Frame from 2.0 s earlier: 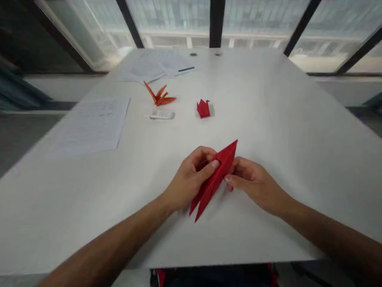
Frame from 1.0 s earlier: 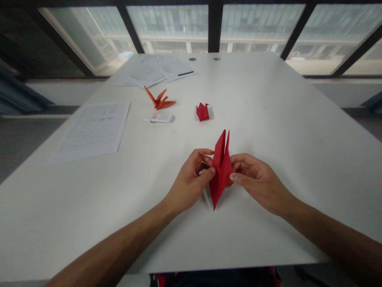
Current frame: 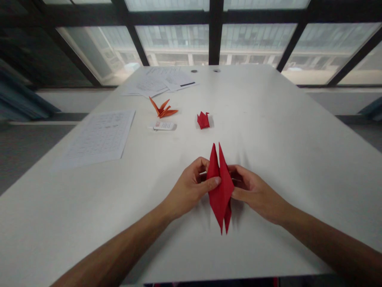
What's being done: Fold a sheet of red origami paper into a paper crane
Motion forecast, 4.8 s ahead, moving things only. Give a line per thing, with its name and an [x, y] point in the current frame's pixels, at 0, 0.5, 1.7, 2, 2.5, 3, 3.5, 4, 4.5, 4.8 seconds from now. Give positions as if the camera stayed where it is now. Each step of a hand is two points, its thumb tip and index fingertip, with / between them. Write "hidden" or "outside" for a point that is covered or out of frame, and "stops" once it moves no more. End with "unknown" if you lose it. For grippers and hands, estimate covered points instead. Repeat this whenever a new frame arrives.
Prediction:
red origami paper sheet: [220, 188] [221, 174] [227, 166] [234, 156] [221, 164] [221, 162] [213, 176] [213, 170] [216, 189] [224, 181]
left hand: [224, 179]/[215, 174] [214, 167]/[212, 161] [212, 172]/[214, 162] [212, 179]/[216, 164] [193, 155]/[188, 147] [178, 142]/[176, 137] [208, 172]/[207, 156] [200, 168]/[198, 147] [194, 176]/[194, 144] [195, 162]/[191, 144]
right hand: [225, 189]/[219, 173] [232, 177]/[226, 168] [236, 166]/[235, 155] [250, 159]/[247, 146] [243, 163]/[240, 149] [248, 158]/[246, 147] [235, 171]/[232, 160] [241, 164]/[238, 154] [244, 154]/[223, 159] [261, 174]/[241, 165]

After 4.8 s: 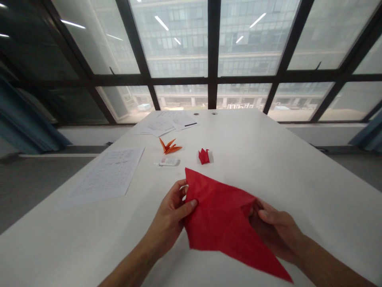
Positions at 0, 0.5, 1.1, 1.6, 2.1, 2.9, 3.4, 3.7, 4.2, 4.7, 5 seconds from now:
red origami paper sheet: [226, 220] [219, 212] [224, 210] [214, 210] [216, 217] [213, 197] [211, 194] [214, 195] [213, 201] stops
left hand: [199, 199]/[196, 182] [198, 194]/[192, 181] [192, 198]/[191, 198] [198, 205]/[192, 184] [187, 219]/[206, 215] [186, 215]/[197, 203] [196, 197]/[183, 173] [195, 202]/[201, 191] [200, 208]/[203, 195] [227, 238]/[221, 222] [217, 220]/[220, 214]
right hand: [256, 212]/[239, 203] [246, 196]/[243, 177] [266, 205]/[273, 217] [247, 221]/[238, 222] [254, 219]/[229, 214] [243, 205]/[238, 205] [242, 201]/[240, 181] [239, 210]/[232, 201] [241, 229]/[227, 211] [235, 212]/[229, 216] [240, 209]/[235, 199]

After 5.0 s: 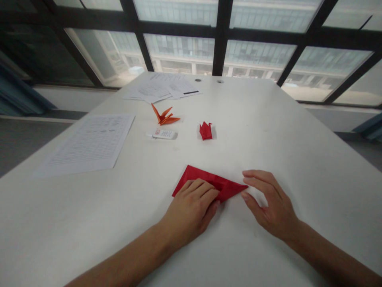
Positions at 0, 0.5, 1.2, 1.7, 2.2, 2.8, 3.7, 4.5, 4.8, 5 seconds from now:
red origami paper sheet: [211, 183] [207, 182] [216, 184] [226, 199] [225, 190] [226, 187] [231, 184] [232, 199] stops
left hand: [218, 202]/[221, 195] [217, 203]/[219, 191] [202, 173]/[203, 193] [211, 182]/[197, 157] [210, 187]/[213, 176] [220, 210]/[227, 200] [231, 220]/[232, 194] [229, 210]/[228, 200] stops
right hand: [246, 194]/[243, 184] [230, 206]/[220, 195] [242, 196]/[237, 172] [243, 192]/[241, 177] [246, 201]/[230, 196] [239, 197]/[235, 188] [233, 209]/[224, 202] [232, 219]/[226, 206] stops

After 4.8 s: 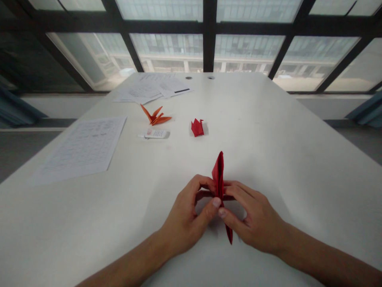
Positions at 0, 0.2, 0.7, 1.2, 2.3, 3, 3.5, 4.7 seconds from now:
left hand: [218, 198]/[217, 190] [218, 199]/[219, 191] [220, 198]/[216, 189] [217, 197]/[215, 199] [225, 198]/[216, 189] [205, 186]/[208, 175] [193, 190]/[209, 183] [214, 218]/[223, 190]
right hand: [221, 211]/[215, 197] [220, 209]/[215, 198] [222, 210]/[216, 199] [222, 209]/[216, 201] [225, 196]/[217, 192] [235, 187]/[231, 184] [234, 184]/[229, 187] [223, 197]/[216, 173]

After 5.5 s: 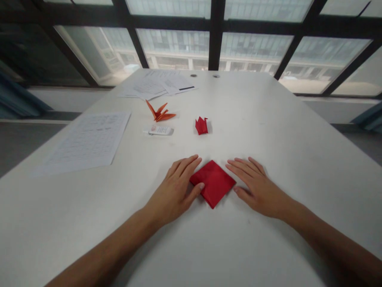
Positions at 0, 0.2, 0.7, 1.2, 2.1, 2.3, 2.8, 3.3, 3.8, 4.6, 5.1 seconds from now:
left hand: [201, 183]/[203, 160] [203, 187]/[209, 167] [205, 192]/[214, 177] [206, 193]/[214, 179] [213, 196]/[219, 179] [214, 196]/[219, 179] [214, 197]/[218, 178] [214, 197]/[217, 177] [214, 197]/[217, 177] [212, 198]/[217, 176] [211, 197]/[218, 179]
right hand: [237, 185]/[225, 167] [233, 189]/[222, 172] [231, 186]/[224, 176] [234, 180]/[231, 176] [228, 181]/[228, 173] [229, 182]/[227, 174] [224, 187]/[219, 182] [228, 182]/[227, 171] [226, 184]/[219, 176] [226, 185]/[219, 172] [234, 184]/[219, 183]

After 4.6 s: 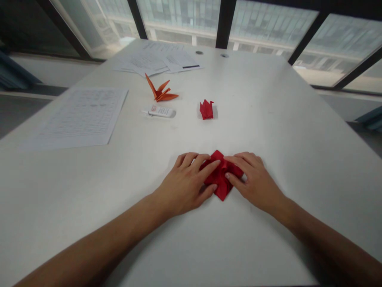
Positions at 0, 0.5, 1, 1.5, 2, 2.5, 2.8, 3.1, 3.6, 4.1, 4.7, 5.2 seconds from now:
left hand: [215, 185]/[221, 163] [214, 184]/[222, 167] [227, 199]/[220, 188] [221, 187]/[218, 186] [213, 194]/[221, 189] [200, 171]/[208, 169] [203, 184]/[211, 167] [204, 179]/[208, 173] [216, 172]/[221, 167] [218, 169]/[213, 165] [215, 168]/[218, 154] [213, 168]/[220, 164]
right hand: [230, 173]/[224, 160] [239, 173]/[224, 170] [229, 179]/[227, 179] [227, 173]/[224, 173] [226, 176]/[225, 172] [227, 175]/[224, 171] [229, 176]/[223, 165] [229, 178]/[222, 166] [228, 179]/[222, 171] [222, 186]/[221, 174] [222, 192]/[218, 185] [220, 192]/[222, 182]

